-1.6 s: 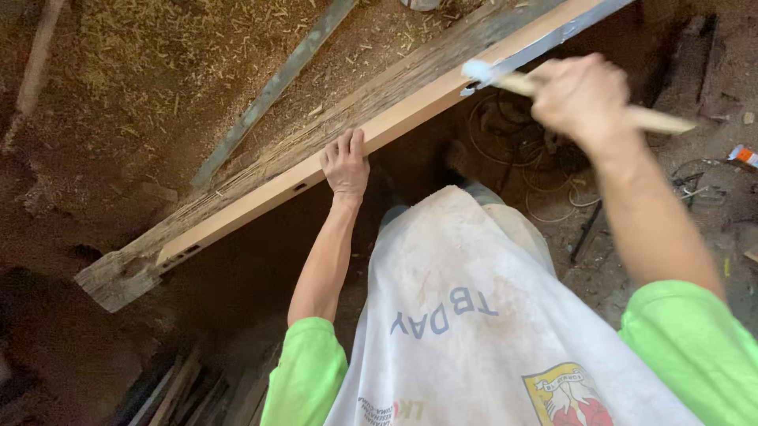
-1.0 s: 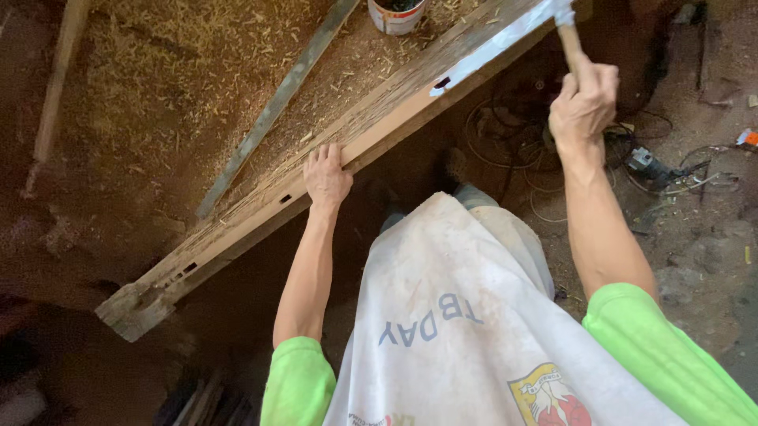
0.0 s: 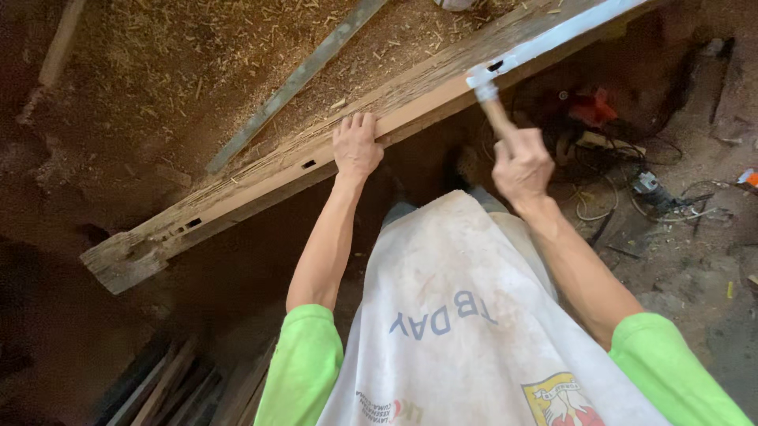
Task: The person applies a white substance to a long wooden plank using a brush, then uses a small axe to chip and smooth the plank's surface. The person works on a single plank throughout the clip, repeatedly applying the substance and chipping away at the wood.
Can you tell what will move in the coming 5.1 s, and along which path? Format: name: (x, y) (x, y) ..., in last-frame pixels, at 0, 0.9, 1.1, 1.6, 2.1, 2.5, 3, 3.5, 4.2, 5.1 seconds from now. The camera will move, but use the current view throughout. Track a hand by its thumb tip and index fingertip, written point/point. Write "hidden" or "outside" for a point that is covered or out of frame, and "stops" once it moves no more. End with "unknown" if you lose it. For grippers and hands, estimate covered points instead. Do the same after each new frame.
flat wooden glue spreader stick: (512, 140) outside outside (538, 113) (543, 139) (547, 135) (507, 152) (502, 160) (533, 140) (452, 171)
long light wooden plank with mortise holes: (495, 66) (521, 69) (516, 62) (535, 47) (521, 56) (523, 56) (553, 48) (565, 52) (556, 48) (508, 79)
left hand: (386, 141)/(375, 121) (382, 144)/(378, 133) (382, 147)/(376, 132) (393, 138)/(384, 116) (380, 151)/(369, 127) (345, 161)/(329, 149) (350, 169)/(341, 149) (344, 168)/(342, 145) (339, 166)/(333, 148) (335, 173)/(331, 152)

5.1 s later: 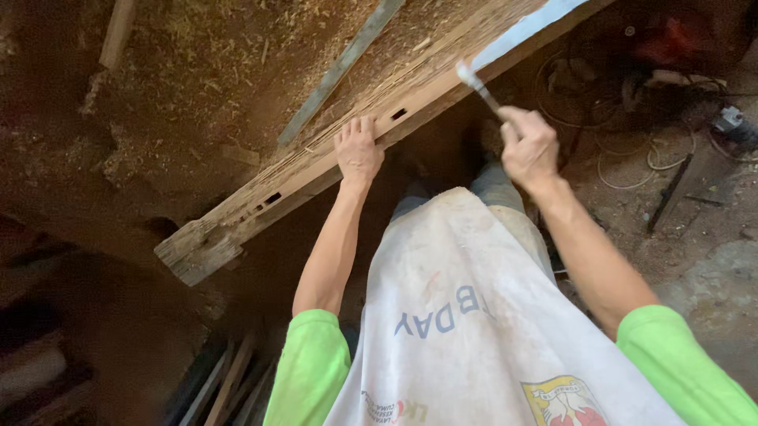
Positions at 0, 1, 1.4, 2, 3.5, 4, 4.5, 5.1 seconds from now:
flat wooden glue spreader stick: (507, 122) (468, 152) (562, 107) (712, 32) hidden (522, 171) (540, 160) (584, 134)
long light wooden plank with mortise holes: (568, 5) (562, 22) (579, 13) outside outside (601, 36) (580, 49) (565, 61)
left hand: (377, 143)/(371, 120) (380, 146)/(370, 127) (384, 147)/(376, 125) (386, 144)/(376, 127) (395, 159)/(389, 147) (375, 182)/(367, 167) (367, 188)/(360, 170) (373, 187)/(359, 173)
right hand: (512, 122)/(507, 108) (460, 156)/(458, 142) (551, 120)/(548, 119) (697, 36)/(704, 20) (547, 4)/outside (520, 174)/(520, 160) (531, 160)/(535, 145) (575, 136)/(585, 120)

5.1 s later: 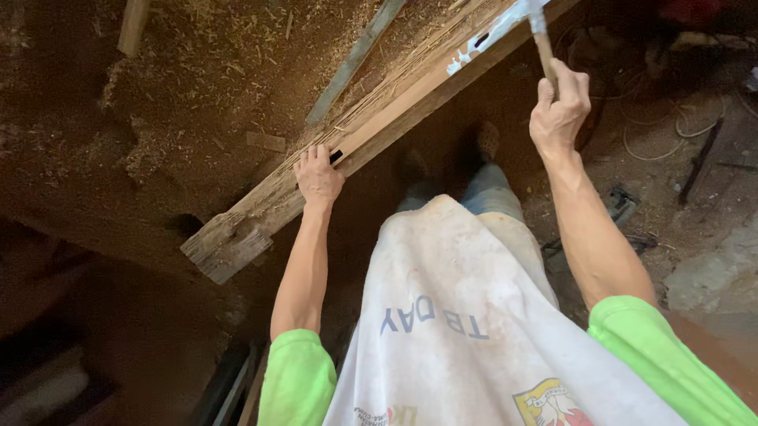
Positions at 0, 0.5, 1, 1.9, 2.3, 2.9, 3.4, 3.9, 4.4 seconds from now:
flat wooden glue spreader stick: (552, 78) (494, 112) (508, 97) (434, 138) outside outside (547, 37) (440, 161) (456, 138)
long light wooden plank with mortise holes: (527, 6) outside outside outside outside outside outside outside (535, 4)
left hand: (345, 164)/(328, 150) (340, 163)/(331, 146) (347, 161)/(331, 150) (340, 163)/(334, 150) (358, 171)/(342, 158) (361, 179)/(343, 161) (343, 171)/(329, 154) (348, 166)/(331, 145) (346, 167)/(336, 140)
right hand: (544, 82)/(552, 62) (492, 115)/(490, 100) (506, 102)/(503, 86) (432, 144)/(429, 129) outside outside (536, 35)/(525, 27) (431, 160)/(427, 151) (449, 141)/(447, 127)

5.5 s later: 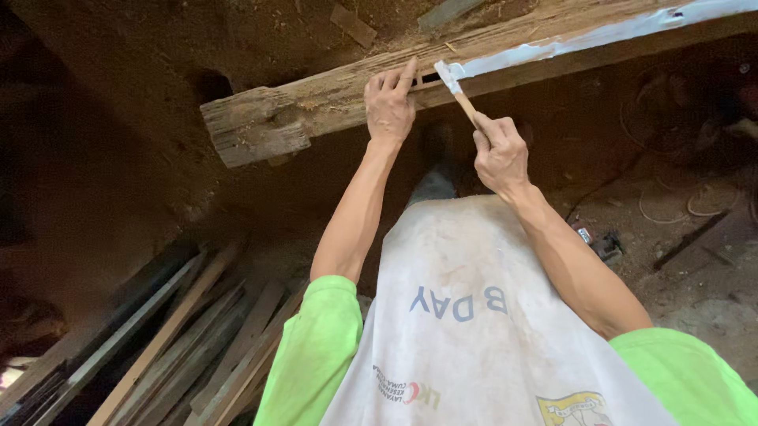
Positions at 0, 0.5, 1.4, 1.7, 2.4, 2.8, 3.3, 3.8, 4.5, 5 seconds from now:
flat wooden glue spreader stick: (483, 130) (598, 91) (495, 119) (500, 120) (542, 122) (736, 91) outside (550, 112) (744, 90) (739, 94)
long light wooden plank with mortise holes: (728, 7) (697, 13) (713, 12) (746, 2) outside outside outside outside outside outside
left hand: (405, 95)/(412, 59) (419, 94)/(422, 55) (408, 95)/(414, 58) (413, 95)/(417, 60) (421, 86)/(432, 51) (426, 85)/(428, 50) (411, 104)/(418, 79) (405, 109)/(414, 88) (418, 105)/(424, 80) (422, 106)/(428, 79)
right hand: (480, 130)/(480, 112) (581, 104)/(595, 85) (489, 123)/(489, 100) (499, 120)/(496, 98) (549, 123)/(553, 103) (723, 93)/(748, 70) outside (541, 110)/(529, 103) (731, 108)/(749, 83) (716, 109)/(741, 70)

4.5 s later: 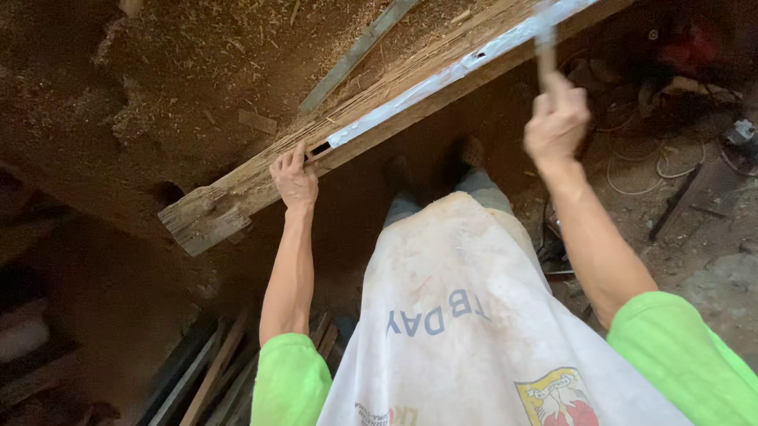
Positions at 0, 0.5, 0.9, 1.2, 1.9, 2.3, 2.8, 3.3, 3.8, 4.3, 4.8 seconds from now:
flat wooden glue spreader stick: (550, 83) (535, 91) (494, 84) (542, 79) (390, 179) (393, 155) (458, 113) outside outside stops
long gray-green wooden strip: (404, 6) (404, 6) (404, 6) (404, 6) (404, 6) (404, 6) (404, 6) (404, 6) outside outside outside
long light wooden plank with mortise holes: (576, 5) outside (581, 1) (566, 13) (533, 39) (543, 31) outside outside (559, 33) stops
left hand: (308, 164)/(303, 143) (311, 164)/(306, 142) (312, 166)/(302, 143) (310, 169)/(300, 145) (307, 178)/(302, 151) (308, 173)/(300, 147) (316, 167)/(308, 140) (343, 144)/(323, 110) (350, 52)/(334, 32) (335, 27)/(329, 37) (302, 131)/(276, 105)
right hand: (542, 101)/(545, 79) (519, 109)/(515, 76) (483, 95)/(475, 83) (501, 76)/(500, 78) (372, 198)/(361, 182) (369, 176)/(356, 159) (431, 122)/(431, 103) outside (458, 60)/(456, 45) outside outside

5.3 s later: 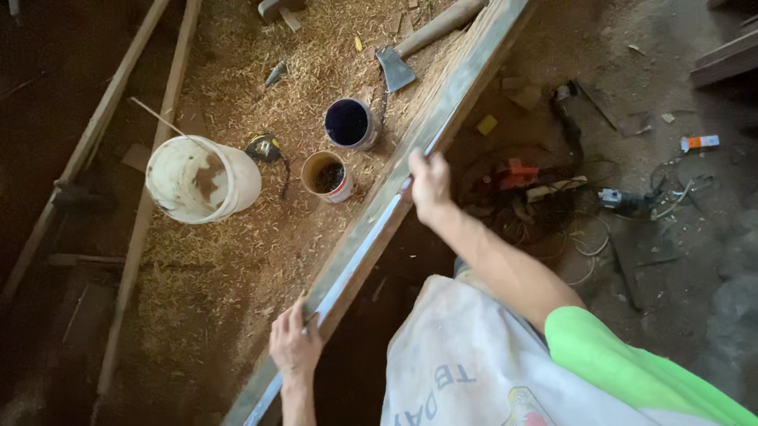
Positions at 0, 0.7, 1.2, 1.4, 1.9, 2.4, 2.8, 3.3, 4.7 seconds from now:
long gray-green wooden strip: (393, 187) (414, 177) (412, 178) (413, 180) (401, 192) (376, 226) (376, 239) (359, 271) (373, 231)
left hand: (314, 317)/(298, 301) (353, 294)/(338, 282) (350, 288)/(336, 276) (349, 287)/(336, 275) (350, 279)/(336, 267) (351, 284)/(337, 271) (350, 296)/(340, 281) (328, 331)/(317, 318) (344, 251)/(326, 246)
right hand: (414, 153)/(414, 164) (429, 146)/(431, 163) (430, 149)/(435, 164) (430, 149)/(436, 164) (430, 145)/(442, 148) (440, 164)/(422, 157) (443, 165)/(437, 163) (400, 231)/(385, 224) (318, 207)/(322, 202)

